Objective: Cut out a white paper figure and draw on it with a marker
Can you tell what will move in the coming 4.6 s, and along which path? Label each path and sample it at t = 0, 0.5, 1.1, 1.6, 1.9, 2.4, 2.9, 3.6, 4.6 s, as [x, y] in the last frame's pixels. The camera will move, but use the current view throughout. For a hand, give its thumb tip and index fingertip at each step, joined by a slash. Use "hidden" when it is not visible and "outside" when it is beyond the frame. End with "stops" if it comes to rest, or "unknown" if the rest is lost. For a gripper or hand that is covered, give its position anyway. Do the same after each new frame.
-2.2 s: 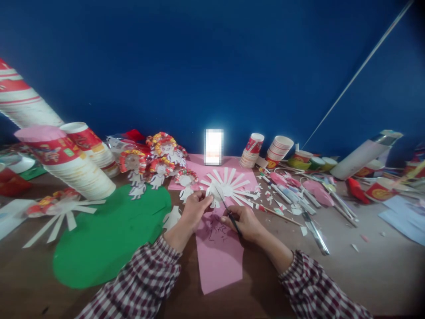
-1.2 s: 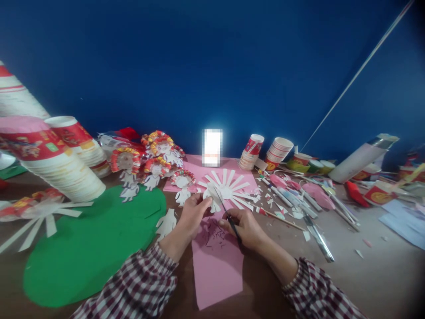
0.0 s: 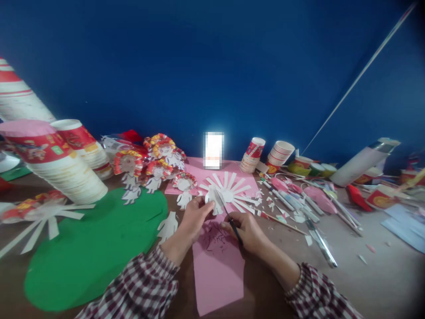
white paper figure: [215, 200] [218, 204] [218, 203] [218, 206] [219, 207] [220, 209] [220, 209] [210, 201] [204, 193]
left hand: [216, 201]/[211, 203] [220, 205]/[217, 208] [221, 205]/[219, 206] [217, 200]/[214, 203] [218, 201]/[215, 206] [220, 203]/[218, 207] [222, 205]/[219, 205] [212, 198]/[208, 198] [206, 193]/[201, 187]

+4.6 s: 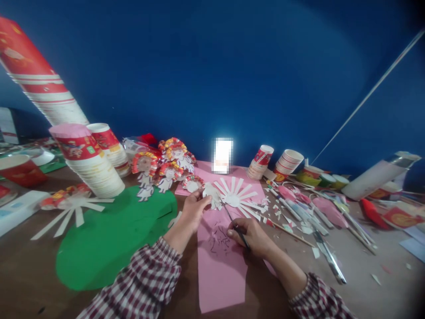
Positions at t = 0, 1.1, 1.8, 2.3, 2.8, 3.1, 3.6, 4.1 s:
white paper figure: [212, 196] [215, 198] [217, 204] [217, 206] [217, 206] [217, 207] [215, 205] [215, 200]
left hand: [214, 195]/[209, 190] [219, 199]/[214, 194] [221, 201]/[216, 202] [219, 202]/[215, 202] unknown
right hand: [224, 235]/[230, 237] [225, 232]/[230, 233] [225, 233]/[229, 233] [225, 232]/[227, 232] [225, 231]/[227, 232] [226, 230]/[229, 231] [226, 232]/[228, 232] [231, 226]/[230, 225]

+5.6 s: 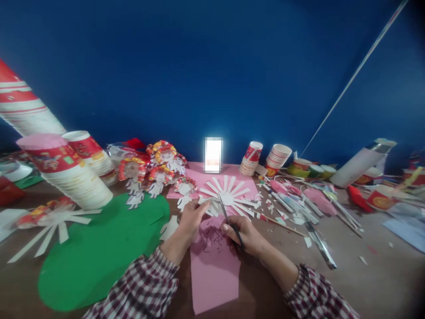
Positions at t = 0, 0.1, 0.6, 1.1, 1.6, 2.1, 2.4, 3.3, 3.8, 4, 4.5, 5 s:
white paper figure: [212, 206] [214, 207] [217, 211] [216, 209] [217, 211] [218, 212] [219, 211] [216, 209] [203, 199] [204, 198] [205, 202] [206, 201]
left hand: [213, 201]/[211, 205] [214, 202]/[212, 206] [216, 205]/[213, 206] [215, 203]/[211, 207] [216, 206]/[213, 209] [220, 206]/[215, 210] [220, 206]/[215, 209] [214, 201]/[211, 203] [204, 198]/[202, 196] stops

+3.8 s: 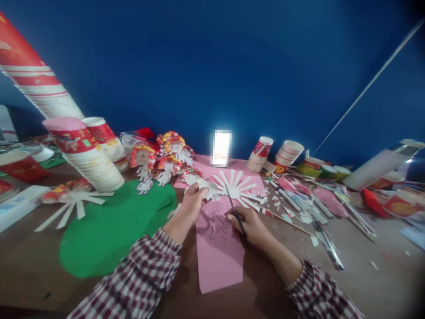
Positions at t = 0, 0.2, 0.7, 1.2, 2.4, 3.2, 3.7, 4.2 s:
white paper figure: [209, 190] [211, 188] [212, 192] [213, 191] [218, 194] [220, 198] stops
left hand: [211, 189]/[209, 187] [212, 188]/[208, 186] [210, 186]/[209, 185] [212, 187]/[209, 188] [221, 194]/[214, 190] [220, 195]/[215, 192] [224, 198]/[218, 196] [224, 199]/[218, 197]

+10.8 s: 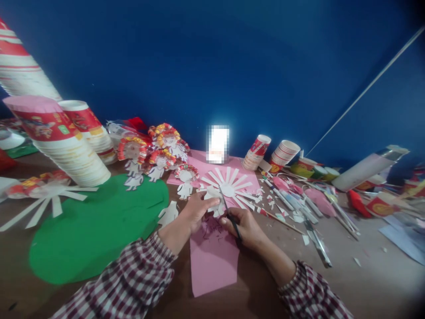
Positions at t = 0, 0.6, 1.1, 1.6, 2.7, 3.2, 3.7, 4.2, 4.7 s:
black-handled scissors: [229, 214] [228, 213] [228, 213] [229, 213] [229, 213] [240, 204] stops
left hand: [224, 199]/[215, 195] [223, 199]/[216, 196] [223, 199]/[216, 197] [223, 198]/[214, 196] [218, 196]/[213, 195] [227, 203]/[222, 199] [230, 207]/[226, 200] stops
right hand: [218, 223]/[225, 226] [218, 222]/[224, 226] [218, 220]/[225, 226] [218, 220]/[224, 225] [219, 220]/[221, 220] [225, 212]/[228, 201] [228, 209]/[229, 201] stops

